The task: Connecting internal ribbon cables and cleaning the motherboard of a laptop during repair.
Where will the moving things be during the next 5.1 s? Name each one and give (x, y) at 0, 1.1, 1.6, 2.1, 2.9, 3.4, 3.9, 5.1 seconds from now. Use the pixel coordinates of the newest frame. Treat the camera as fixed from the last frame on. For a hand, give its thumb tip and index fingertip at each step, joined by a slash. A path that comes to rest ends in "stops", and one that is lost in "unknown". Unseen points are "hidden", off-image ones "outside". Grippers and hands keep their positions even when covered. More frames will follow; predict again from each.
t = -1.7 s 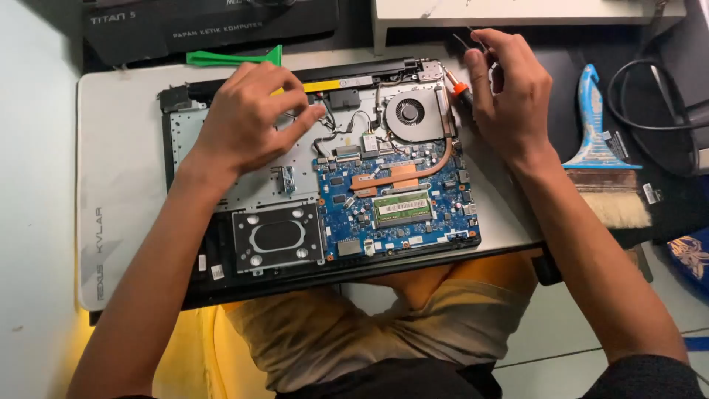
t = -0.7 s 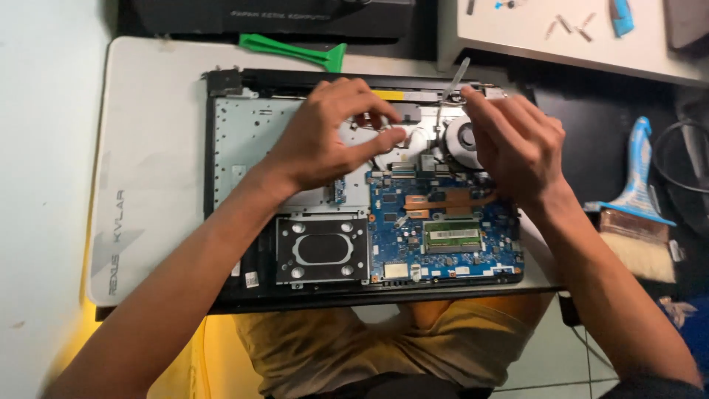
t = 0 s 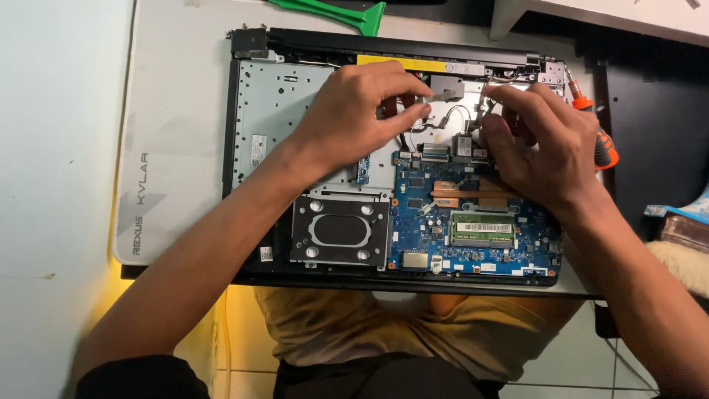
black tweezers: (512, 120) (478, 133) (471, 134) (480, 136) (469, 151) (444, 162) (443, 168) (429, 170)
short white ribbon cable: (452, 96) (422, 126) (417, 140) (412, 144) (414, 154) (385, 184) stops
left hand: (428, 110)/(433, 96) (404, 122)/(390, 122) (398, 131)/(391, 130) (400, 130)/(389, 133) (353, 124)/(348, 128) (356, 172)/(361, 162) (360, 166)/(368, 163) (349, 152)/(364, 157)
right hand: (488, 115)/(490, 95) (437, 137)/(439, 115) (489, 137)/(479, 124) (453, 126)/(458, 124) (430, 143)/(440, 143) (406, 164)/(412, 162) (418, 168)/(416, 160) (395, 174)/(390, 163)

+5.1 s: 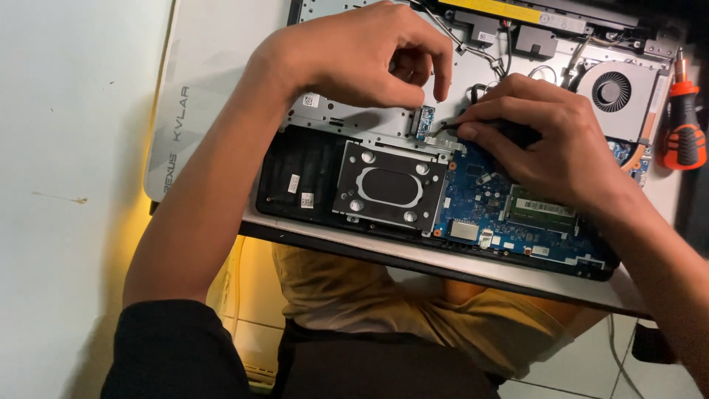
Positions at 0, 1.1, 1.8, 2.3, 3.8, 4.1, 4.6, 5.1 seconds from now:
left hand: (417, 98)/(432, 106) (425, 126)/(424, 128) (417, 116)/(421, 120) (415, 116)/(416, 127) (415, 121)/(415, 128) (416, 121)/(416, 128) (419, 123)/(417, 129) (417, 122)/(420, 133)

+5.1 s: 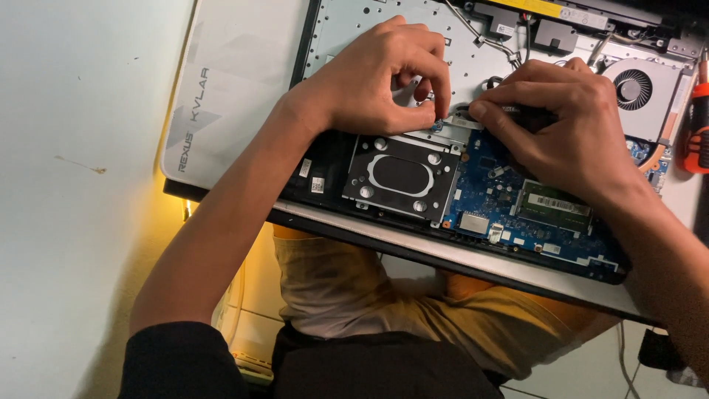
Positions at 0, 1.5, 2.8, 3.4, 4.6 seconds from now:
black tweezers: (515, 112) (534, 102) (550, 103) (544, 104) (542, 105)
left hand: (431, 110)/(434, 121) (429, 118)/(433, 124) (464, 94)/(464, 100) (469, 97)/(464, 103) (475, 135)/(466, 132)
right hand: (476, 110)/(481, 103) (500, 101)/(499, 92) (506, 113)/(507, 100) (504, 113)/(506, 104) (497, 109)/(506, 104)

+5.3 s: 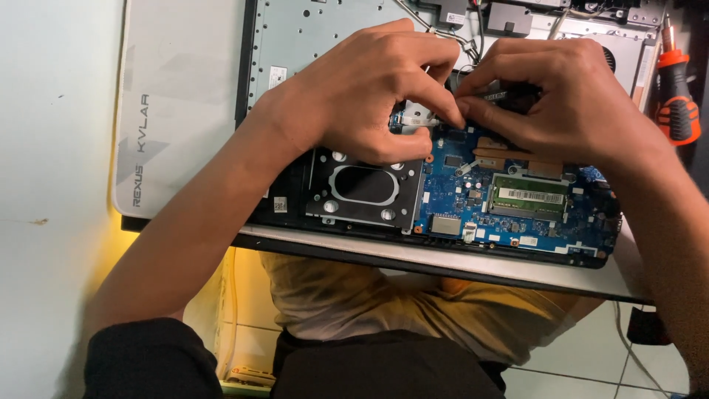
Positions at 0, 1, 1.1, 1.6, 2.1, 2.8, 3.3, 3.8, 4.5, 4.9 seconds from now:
black tweezers: (501, 96) (497, 102) (500, 99) (502, 115) (502, 121) (508, 112) (507, 125) (512, 116) (513, 104) (508, 104)
left hand: (429, 135)/(456, 129) (425, 121)/(418, 109) (423, 122)/(420, 107) (421, 118)/(414, 117) (421, 113)/(415, 112) (428, 116)/(425, 114) (428, 117)/(426, 118) (429, 125)/(425, 119) (428, 119)/(427, 115) (427, 117)/(422, 114)
right hand: (459, 105)/(464, 103) (460, 116)/(461, 102) (466, 114)/(465, 99) (472, 131)/(471, 107) (469, 135)/(472, 113) (477, 126)/(480, 101) (472, 134)/(477, 116) (480, 125)/(482, 105) (474, 109)/(478, 102) (469, 116)/(476, 106)

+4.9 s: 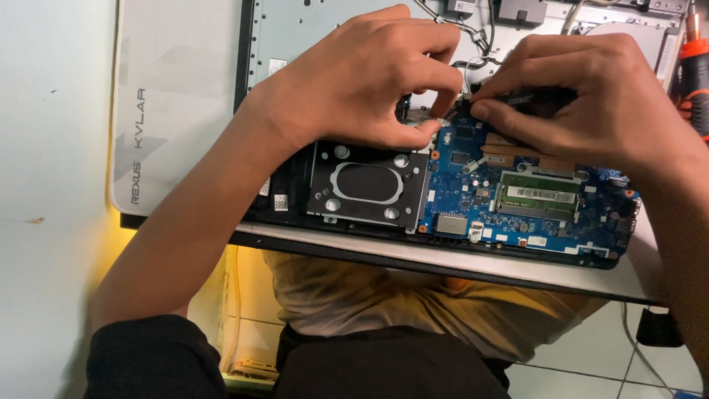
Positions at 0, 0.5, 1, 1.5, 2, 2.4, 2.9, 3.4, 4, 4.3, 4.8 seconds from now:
right hand: (477, 114)/(485, 102) (472, 112)/(481, 103) (473, 109)/(478, 99) (476, 111)/(480, 98) (481, 117)/(483, 104) (482, 118)/(483, 103) (483, 119)/(485, 102) (486, 122)/(484, 101) (484, 125)/(480, 105) (484, 127)/(480, 104) (491, 108)/(492, 99)

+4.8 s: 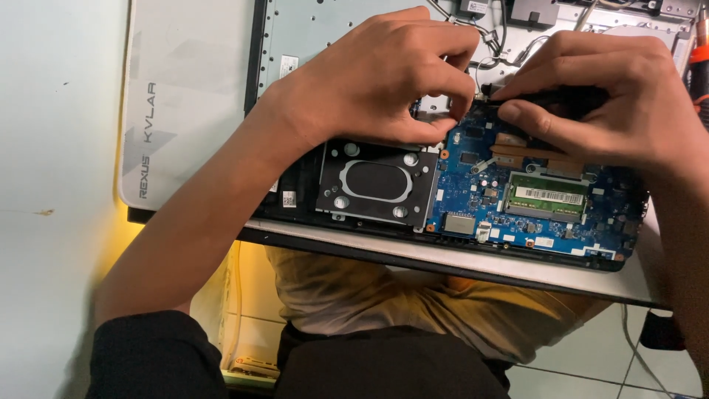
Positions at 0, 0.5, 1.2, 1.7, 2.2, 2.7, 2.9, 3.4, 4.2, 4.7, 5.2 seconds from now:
black tweezers: (538, 100) (540, 99) (535, 106) (532, 107) (532, 106) (531, 109) (530, 108) (527, 111) (534, 110) (552, 85) (551, 89)
left hand: (452, 108)/(448, 113) (452, 111)/(450, 114) (456, 121)/(450, 114) (458, 122)/(448, 107) (458, 123)/(446, 108) (458, 124)/(445, 108) (456, 125)/(445, 109) (458, 124)/(445, 108) (456, 123)/(445, 108) (440, 122)/(439, 127) (444, 122)/(445, 128)
right hand: (503, 108)/(504, 99) (504, 113)/(505, 102) (498, 122)/(496, 102) (493, 123)/(491, 102) (494, 121)/(492, 103) (491, 125)/(491, 106) (491, 121)/(492, 105) (484, 120)/(486, 105) (486, 114)/(485, 110) (511, 95)/(505, 93) (510, 106)/(499, 98)

